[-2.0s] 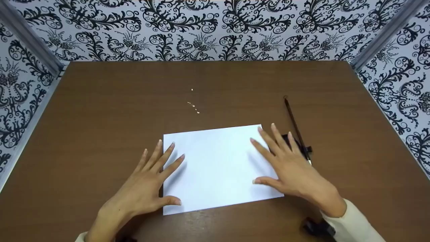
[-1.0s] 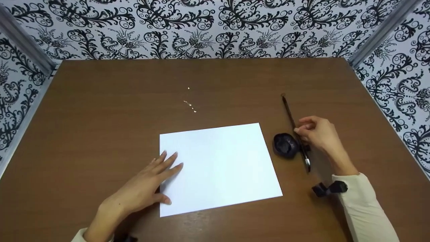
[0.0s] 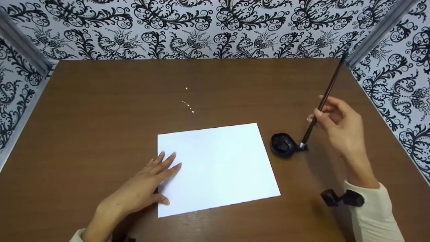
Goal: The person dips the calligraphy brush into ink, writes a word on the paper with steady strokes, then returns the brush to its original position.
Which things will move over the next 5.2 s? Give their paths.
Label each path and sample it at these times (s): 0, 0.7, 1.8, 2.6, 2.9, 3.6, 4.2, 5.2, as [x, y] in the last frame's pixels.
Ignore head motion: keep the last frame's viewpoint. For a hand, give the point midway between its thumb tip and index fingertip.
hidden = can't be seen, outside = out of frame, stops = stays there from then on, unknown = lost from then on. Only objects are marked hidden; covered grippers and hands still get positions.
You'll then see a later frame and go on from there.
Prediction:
dark calligraphy brush: [324, 101] [305, 101] [245, 91] [192, 103] [192, 105] [188, 110] [183, 113] [173, 126]
left hand: [177, 185] [183, 186] stops
right hand: [317, 108] [300, 116] [237, 106] [189, 115] [188, 117] [186, 121] [182, 125] [173, 137]

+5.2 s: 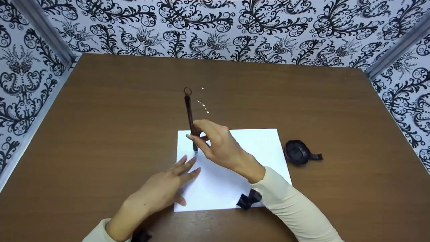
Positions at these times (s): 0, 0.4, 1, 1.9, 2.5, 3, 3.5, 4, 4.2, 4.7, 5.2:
dark calligraphy brush: [191, 124] [196, 121] [208, 110] [205, 112] [204, 113] [201, 116] [203, 115] [205, 113] [206, 111] [211, 107] [214, 105]
right hand: [190, 135] [194, 130] [204, 120] [202, 122] [202, 124] [200, 128] [202, 128] [204, 125] [204, 124] [208, 119] [211, 116]

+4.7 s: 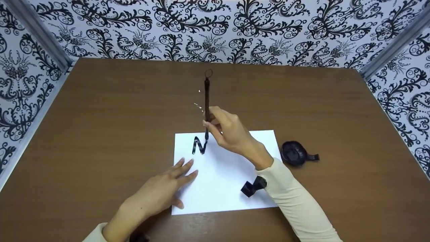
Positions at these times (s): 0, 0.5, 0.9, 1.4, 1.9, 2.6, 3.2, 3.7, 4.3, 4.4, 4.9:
dark calligraphy brush: [207, 110] [210, 108] [210, 108] [212, 108] [231, 106] [226, 107] [224, 109] stops
right hand: [204, 121] [207, 119] [208, 118] [210, 117] [223, 117] [220, 117] [219, 119] stops

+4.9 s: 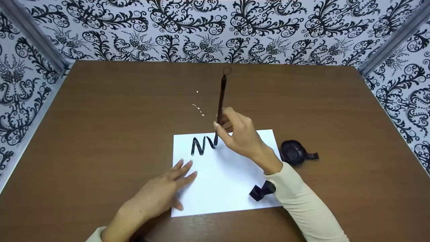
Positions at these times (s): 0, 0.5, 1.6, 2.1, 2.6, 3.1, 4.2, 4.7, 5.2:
dark calligraphy brush: [220, 111] [219, 112] [219, 113] [221, 110] [225, 106] [226, 106] [245, 101] [246, 104] [244, 105]
right hand: [217, 123] [218, 125] [219, 124] [221, 121] [223, 118] [223, 116] [239, 111] [240, 114] [239, 115]

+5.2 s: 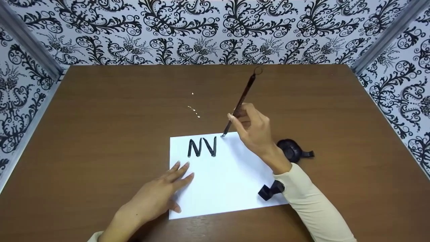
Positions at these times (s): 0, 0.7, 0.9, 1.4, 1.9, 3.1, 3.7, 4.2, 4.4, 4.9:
dark calligraphy brush: [239, 106] [236, 108] [235, 108] [234, 108] [234, 109] [233, 112] [229, 115] [228, 117] [228, 117] [239, 108]
right hand: [233, 116] [231, 118] [230, 118] [230, 119] [229, 121] [228, 124] [228, 127] [227, 128] [227, 129] [234, 122]

